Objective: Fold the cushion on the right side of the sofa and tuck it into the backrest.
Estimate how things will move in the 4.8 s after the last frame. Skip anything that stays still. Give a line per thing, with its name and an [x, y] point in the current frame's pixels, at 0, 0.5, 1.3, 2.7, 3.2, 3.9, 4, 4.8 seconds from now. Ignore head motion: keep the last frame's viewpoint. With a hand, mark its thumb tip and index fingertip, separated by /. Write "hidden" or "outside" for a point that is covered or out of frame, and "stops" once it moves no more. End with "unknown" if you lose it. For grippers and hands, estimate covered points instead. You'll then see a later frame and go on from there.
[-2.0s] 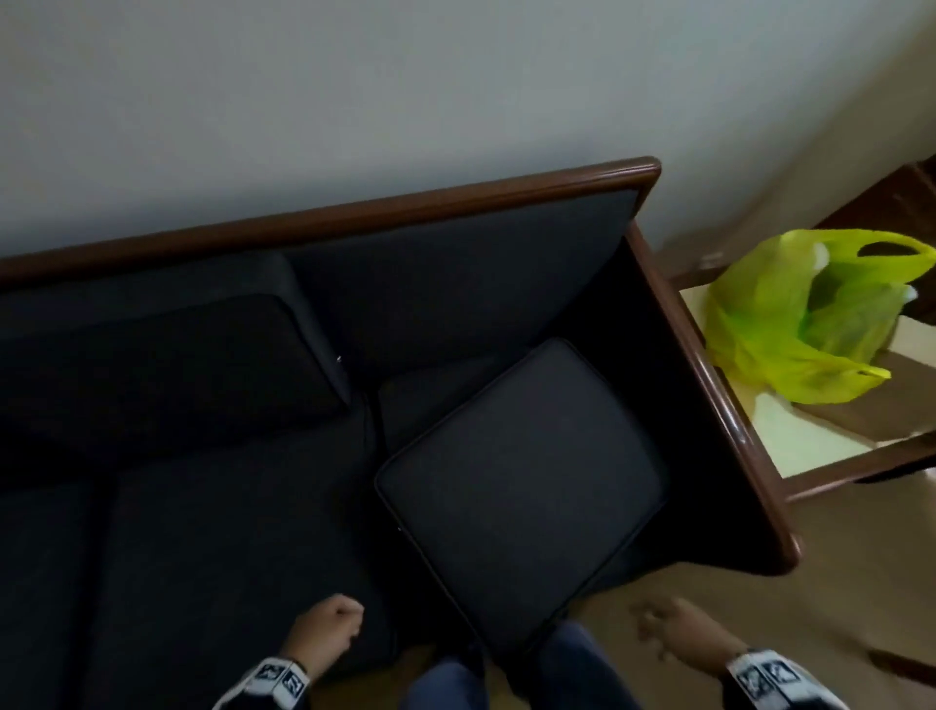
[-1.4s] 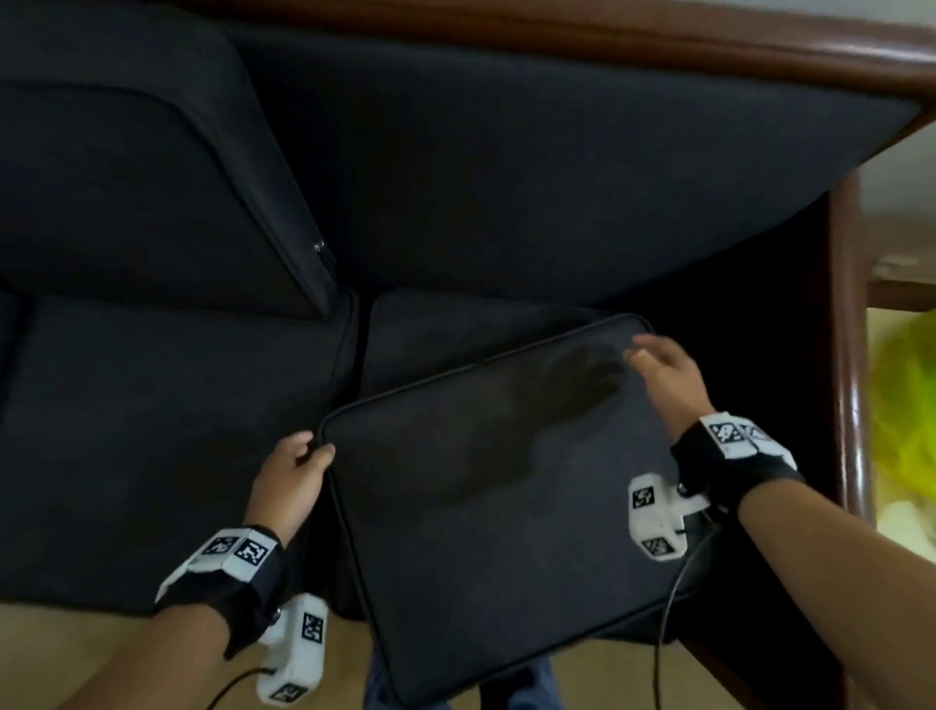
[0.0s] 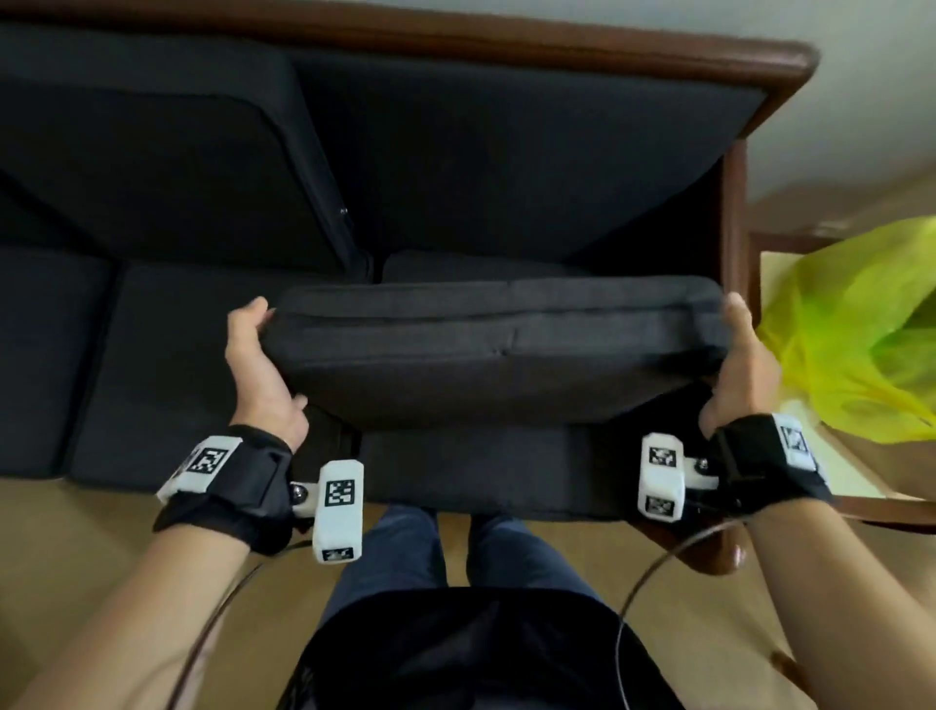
dark grey sofa back cushion: [494, 351] [486, 315] [457, 344] [454, 318] [582, 360] [598, 367] [606, 377] [525, 316]
left hand: [271, 304]/[300, 313] [338, 285]/[290, 268] [320, 326]/[282, 298] [285, 246]/[256, 232] [485, 265]/[478, 224] [421, 301]/[397, 315] [429, 306]/[402, 314] [307, 238]/[272, 247]
right hand: [730, 291]/[723, 323] [635, 310]/[707, 321] [370, 399]/[360, 307] [616, 329]/[660, 247] [500, 206]/[531, 138] [720, 336]/[760, 277] [753, 361]/[786, 309] [757, 307]/[754, 272]

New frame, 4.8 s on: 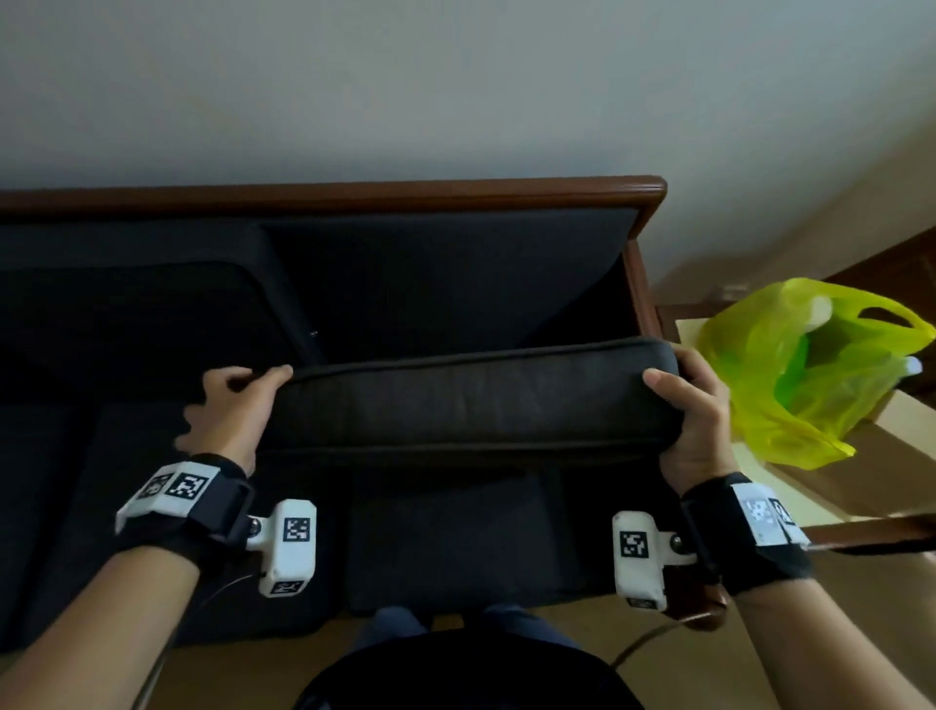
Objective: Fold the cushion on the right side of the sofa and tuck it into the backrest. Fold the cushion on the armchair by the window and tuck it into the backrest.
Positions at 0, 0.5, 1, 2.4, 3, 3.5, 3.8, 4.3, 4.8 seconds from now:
dark grey sofa back cushion: [471, 407] [433, 398] [447, 449] [467, 299] [467, 299] [467, 299] hidden hidden hidden
left hand: [284, 365]/[253, 376] [304, 364]/[283, 371] [313, 430]/[319, 454] unknown
right hand: [647, 374]/[641, 347] [564, 359]/[601, 341] [612, 405]/[628, 440] unknown

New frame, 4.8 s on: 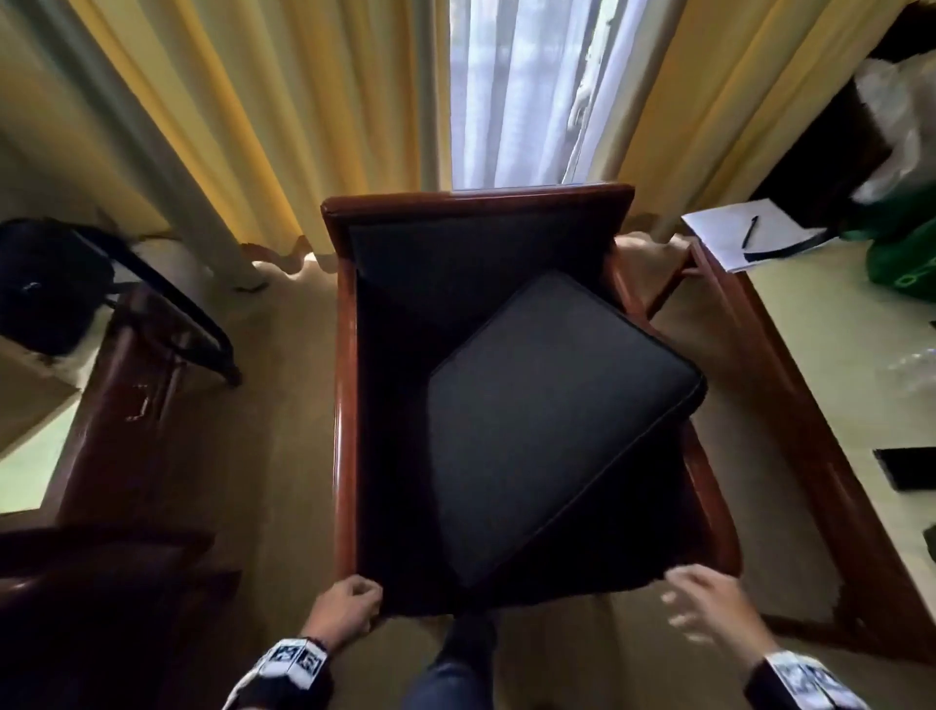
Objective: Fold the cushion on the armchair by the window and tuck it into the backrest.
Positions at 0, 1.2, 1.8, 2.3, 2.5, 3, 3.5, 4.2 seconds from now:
dark grey armchair cushion: [553, 417] [556, 400] [547, 413] [544, 350] [541, 364] [531, 402] [533, 397] [513, 413]

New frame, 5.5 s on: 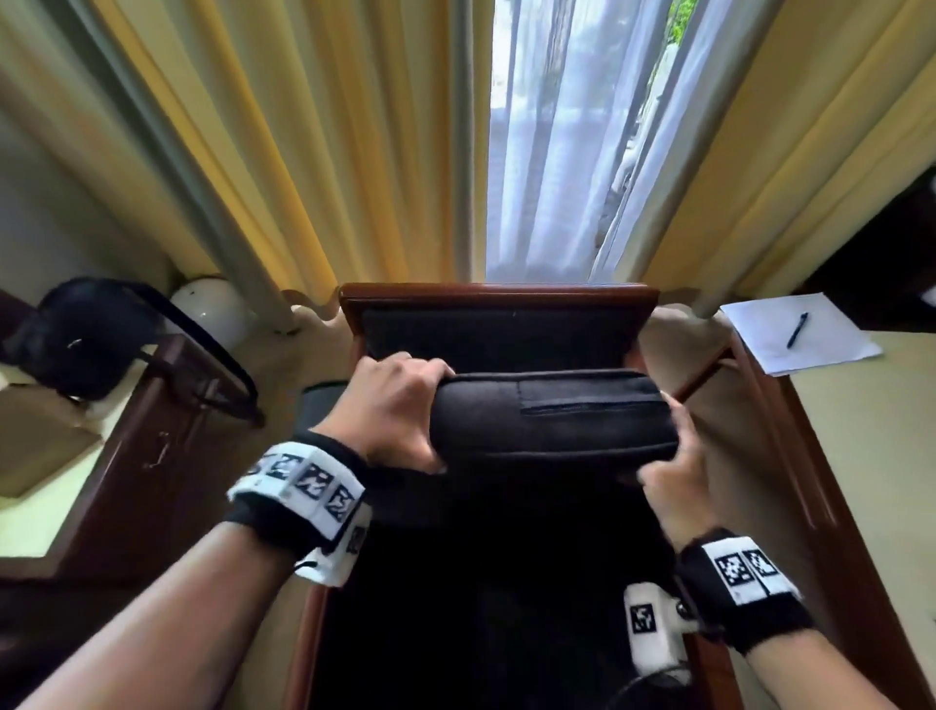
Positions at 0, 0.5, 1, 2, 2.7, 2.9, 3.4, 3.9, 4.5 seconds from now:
dark grey armchair cushion: [497, 454] [529, 461] [520, 467] [607, 482] [507, 470] [511, 496] [518, 523] [502, 525] [500, 437]
left hand: [450, 474]/[451, 389] [518, 479]/[510, 381] [429, 504]/[394, 397] [511, 539]/[487, 459] [537, 482]/[543, 395] [548, 505]/[555, 437] [372, 444]/[368, 445] [366, 459]/[359, 484] [347, 394]/[349, 403]
right hand: [626, 468]/[642, 388] [552, 392]/[551, 384] [581, 396]/[575, 388] [565, 449]/[575, 408] [729, 406]/[723, 376] [695, 457]/[675, 441] [671, 448]/[700, 477] [657, 453]/[690, 494] [680, 401]/[692, 407]

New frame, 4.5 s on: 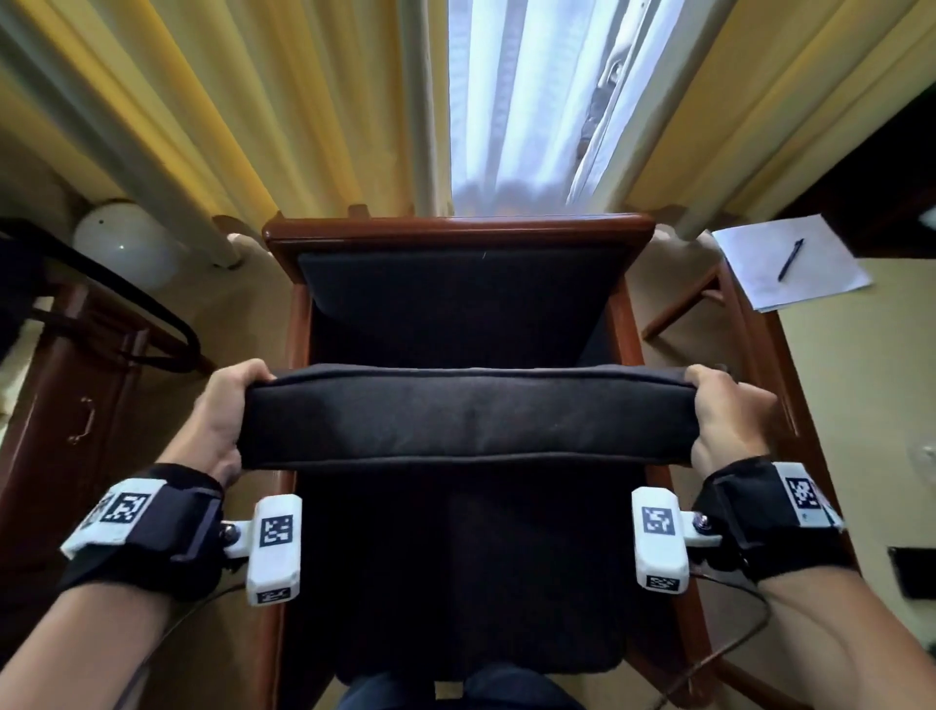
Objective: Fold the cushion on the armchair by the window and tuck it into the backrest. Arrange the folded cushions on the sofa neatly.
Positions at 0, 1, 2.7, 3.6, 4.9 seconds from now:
dark grey armchair cushion: [468, 439] [459, 342] [465, 342] hidden hidden
left hand: [276, 379]/[281, 388] [385, 383]/[325, 313] unknown
right hand: [680, 371]/[693, 378] [548, 331]/[612, 320] unknown

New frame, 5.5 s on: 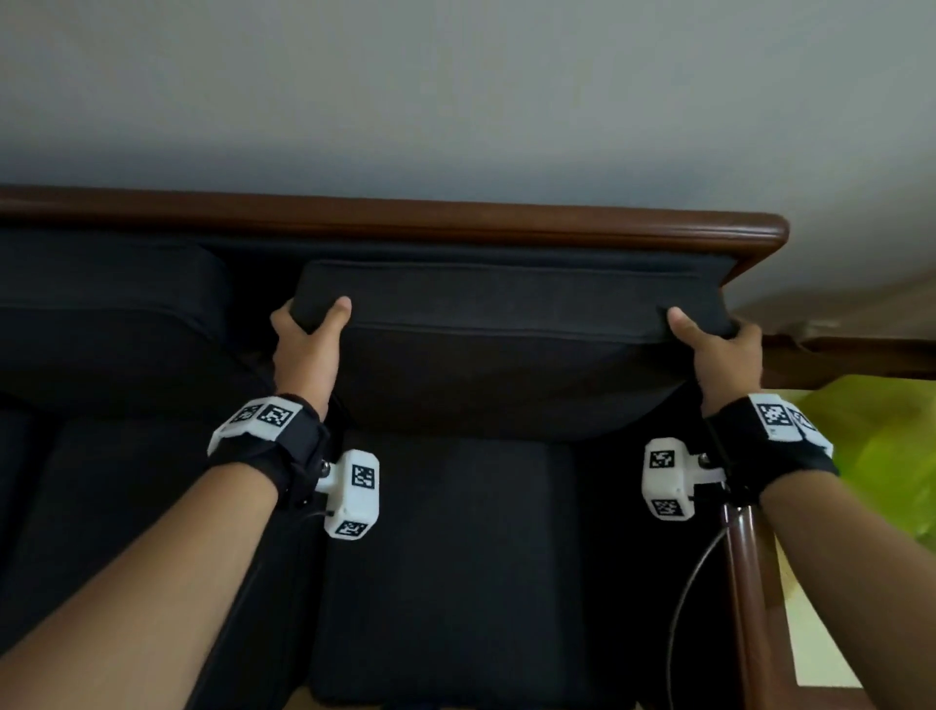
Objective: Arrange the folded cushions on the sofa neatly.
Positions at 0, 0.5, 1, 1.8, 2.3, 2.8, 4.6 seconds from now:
dark grey sofa back cushion: [509, 348] [525, 352] [489, 354] stops
left hand: [338, 300]/[299, 302] [363, 290]/[326, 287] unknown
right hand: [664, 305]/[707, 318] [692, 317]/[756, 310] unknown

